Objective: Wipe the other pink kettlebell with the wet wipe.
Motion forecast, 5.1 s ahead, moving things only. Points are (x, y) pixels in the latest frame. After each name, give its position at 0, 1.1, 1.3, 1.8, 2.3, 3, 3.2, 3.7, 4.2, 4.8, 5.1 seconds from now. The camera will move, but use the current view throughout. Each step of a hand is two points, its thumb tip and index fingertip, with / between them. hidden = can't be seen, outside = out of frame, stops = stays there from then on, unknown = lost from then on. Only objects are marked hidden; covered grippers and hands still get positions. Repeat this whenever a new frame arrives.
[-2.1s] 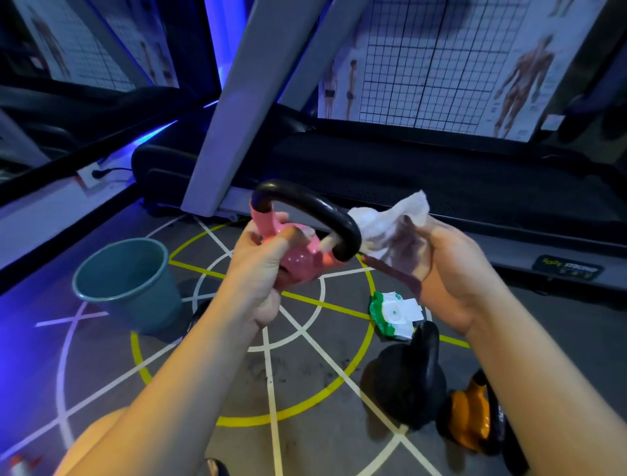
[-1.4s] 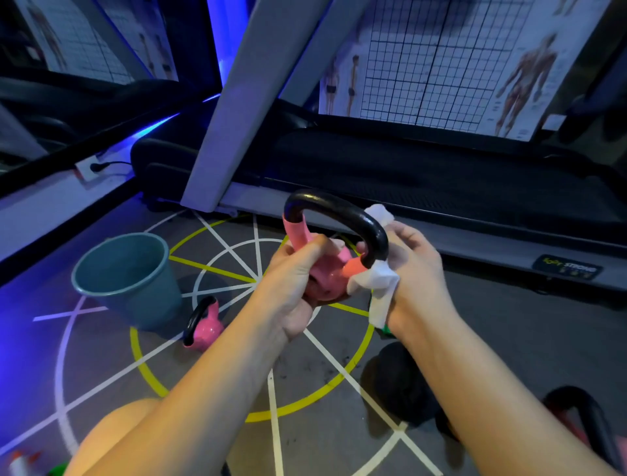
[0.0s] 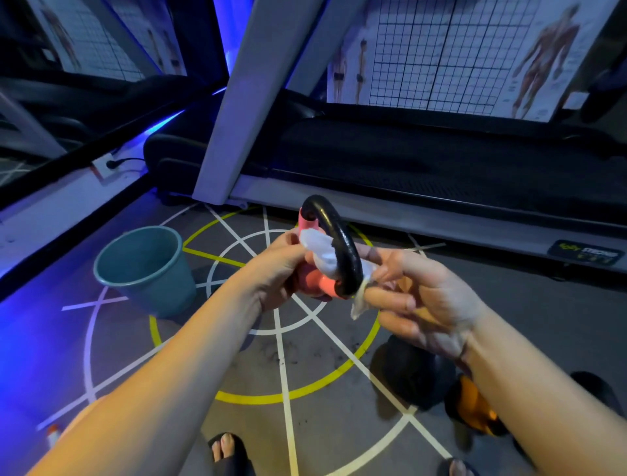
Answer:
pink kettlebell with black handle: (323, 257) (317, 260) (314, 260) (320, 255) (322, 272) (317, 257) (316, 260) (310, 266) (312, 274) (318, 276) (313, 269)
white wet wipe: (331, 259) (339, 245) (322, 261) (326, 277) (344, 284) (329, 286) (328, 302) (316, 300) (317, 290) (332, 288) (327, 279)
left hand: (335, 258)/(328, 250) (331, 253)/(329, 248) (329, 258)/(326, 249) (326, 262)/(328, 256) (330, 279)/(323, 252) (315, 270)/(308, 233) (328, 277)/(314, 235) (312, 274)/(305, 231) (312, 290)/(311, 241) (322, 292)/(319, 241) (318, 283)/(311, 233)
right hand: (376, 288)/(329, 254) (377, 281)/(326, 263) (348, 296)/(325, 274) (346, 295)/(331, 276) (361, 288)/(336, 276) (310, 305)/(324, 268) (327, 295)/(320, 274) (341, 304)/(322, 283) (336, 286)/(327, 252) (361, 265)/(331, 275) (345, 264)/(322, 272)

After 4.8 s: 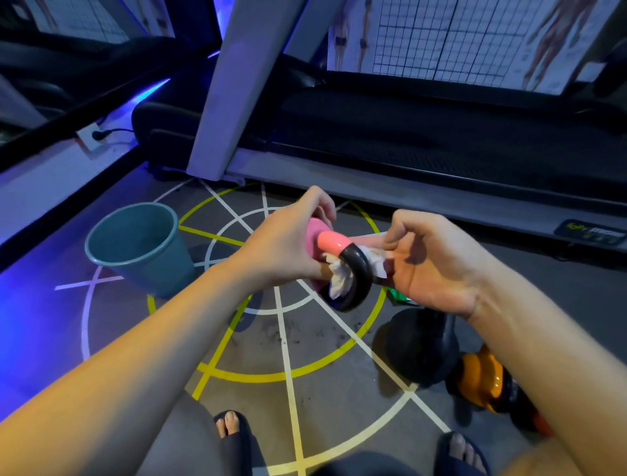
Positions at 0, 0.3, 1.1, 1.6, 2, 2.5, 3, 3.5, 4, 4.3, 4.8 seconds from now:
pink kettlebell with black handle: (331, 257) (325, 250) (357, 269) (340, 244) (353, 267) (326, 245) (321, 221) (326, 219) (344, 214) (335, 215) (342, 223)
white wet wipe: (347, 271) (343, 261) (346, 285) (348, 271) (351, 293) (338, 267) (340, 240) (339, 213) (337, 213) (318, 217) (327, 223)
left hand: (335, 275)/(332, 220) (331, 265)/(324, 211) (326, 255)/(360, 227) (332, 257)/(338, 207) (345, 277)/(353, 235) (332, 260)/(323, 209) (339, 217)/(314, 198) (345, 193)/(352, 208) (348, 177)/(369, 208) (336, 176)/(362, 209) (350, 192)/(367, 216)
right hand: (381, 246)/(344, 256) (364, 245)/(338, 254) (375, 273)/(351, 260) (361, 255)/(349, 254) (373, 274)/(354, 270) (394, 243)/(340, 250) (394, 230)/(345, 217) (373, 206)/(357, 184) (381, 198)/(363, 182) (369, 212)/(349, 188) (376, 207)/(357, 193)

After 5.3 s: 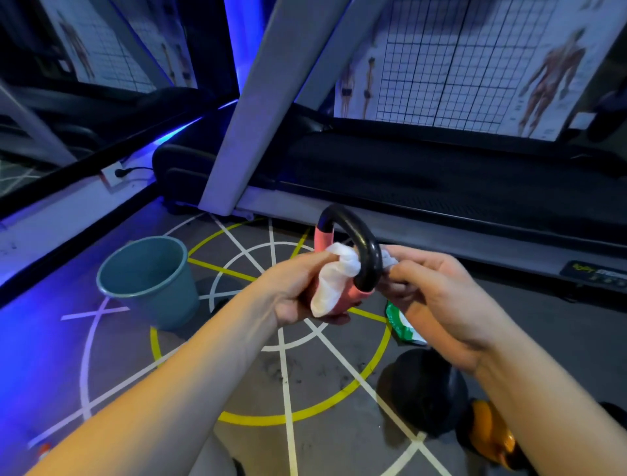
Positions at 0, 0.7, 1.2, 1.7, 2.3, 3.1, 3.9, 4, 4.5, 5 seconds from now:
pink kettlebell with black handle: (343, 267) (343, 305) (352, 327) (357, 321) (361, 310) (337, 265) (342, 269) (344, 270) (350, 274) (346, 269)
white wet wipe: (335, 275) (341, 312) (351, 350) (355, 341) (353, 340) (335, 269) (332, 256) (333, 257) (332, 277) (347, 291)
left hand: (353, 261)/(362, 267) (341, 314)/(342, 293) (342, 326)/(362, 291) (344, 324)/(374, 270) (366, 316)/(368, 263) (345, 259)/(327, 236) (361, 234)/(366, 261) (361, 235)/(374, 263) (371, 247)/(377, 262) (353, 262)/(365, 268)
right hand: (381, 273)/(356, 259) (383, 291)/(354, 280) (377, 319)/(373, 331) (368, 302)/(370, 310) (370, 288)/(373, 304) (378, 256)/(364, 237) (384, 235)/(378, 232) (386, 238)/(382, 235) (377, 272)/(358, 262) (336, 292)/(355, 270)

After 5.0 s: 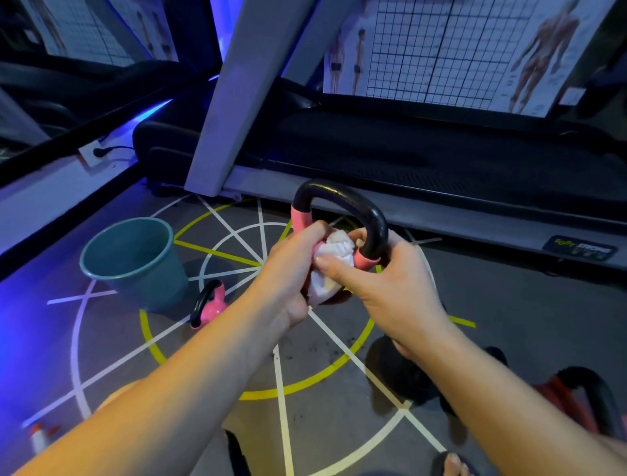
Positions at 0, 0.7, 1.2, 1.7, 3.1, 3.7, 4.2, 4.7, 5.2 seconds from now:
pink kettlebell with black handle: (331, 240) (328, 242) (328, 248) (319, 256) (320, 235) (331, 232) (328, 236) (330, 239) (328, 241)
white wet wipe: (331, 261) (330, 258) (356, 261) (333, 251) (338, 234) (356, 225) (364, 237) (371, 227) (369, 225)
left hand: (338, 233)/(350, 239) (334, 232)/(357, 240) (338, 238)/(334, 238) (329, 241)/(334, 252) (333, 217)/(341, 223) (338, 205)/(351, 212) (343, 219)/(339, 221) (339, 226)/(333, 224) (341, 223)/(340, 222)
right hand: (320, 262)/(339, 240) (322, 253)/(344, 236) (357, 256)/(363, 247) (383, 226)/(374, 224) (336, 234)/(342, 232) (338, 210)/(343, 206) (360, 239)/(361, 221) (363, 234)/(388, 186) (354, 223)/(362, 220)

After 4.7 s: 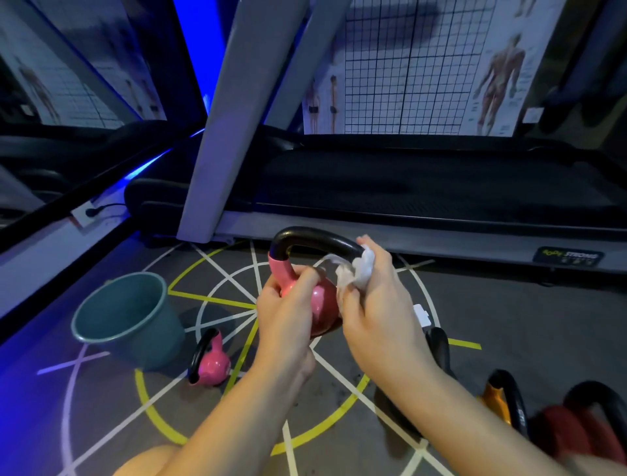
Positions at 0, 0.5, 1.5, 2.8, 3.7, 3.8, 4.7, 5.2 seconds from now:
pink kettlebell with black handle: (315, 285) (314, 287) (311, 284) (320, 291) (330, 326) (329, 324) (343, 356) (325, 329)
white wet wipe: (353, 271) (350, 270) (344, 268) (347, 275) (349, 312) (348, 314) (340, 322) (317, 291)
left hand: (323, 272)/(318, 269) (324, 269)/(324, 267) (334, 270)/(319, 275) (340, 299)/(330, 287) (342, 330)/(312, 254) (345, 328)/(312, 254) (335, 315)/(320, 247) (325, 307)/(296, 248)
right hand: (346, 278)/(364, 230) (334, 271)/(343, 266) (356, 285)/(356, 242) (353, 284)/(356, 246) (346, 328)/(340, 280) (350, 327)/(339, 293) (334, 328)/(327, 305) (340, 281)/(327, 274)

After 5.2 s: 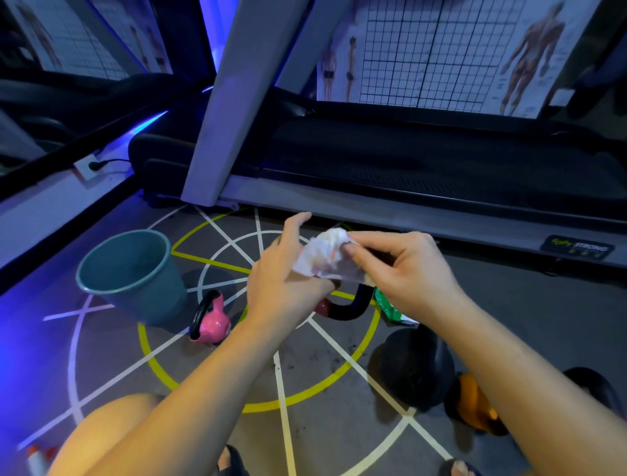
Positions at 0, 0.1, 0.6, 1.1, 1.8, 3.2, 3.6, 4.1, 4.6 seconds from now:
pink kettlebell with black handle: (331, 294) (316, 266) (302, 263) (305, 264) (312, 262) (311, 262) (323, 275) (302, 286) (291, 311)
white wet wipe: (327, 255) (350, 245) (351, 253) (329, 232) (350, 238) (335, 268) (336, 290) (336, 289) (392, 374)
left hand: (333, 272)/(308, 210) (335, 263)/(302, 217) (313, 254)/(293, 242) (312, 242)/(325, 244) (320, 243)/(332, 248) (323, 254)/(335, 258) (337, 264)/(339, 272) (311, 273)/(308, 272) (302, 300)/(288, 291)
right hand: (352, 247)/(339, 238) (365, 237)/(353, 240) (348, 259)/(359, 266) (342, 252)/(328, 246) (335, 258)/(333, 237) (327, 262)/(333, 253) (341, 250)/(336, 256) (316, 289)/(330, 257) (329, 281)/(326, 294)

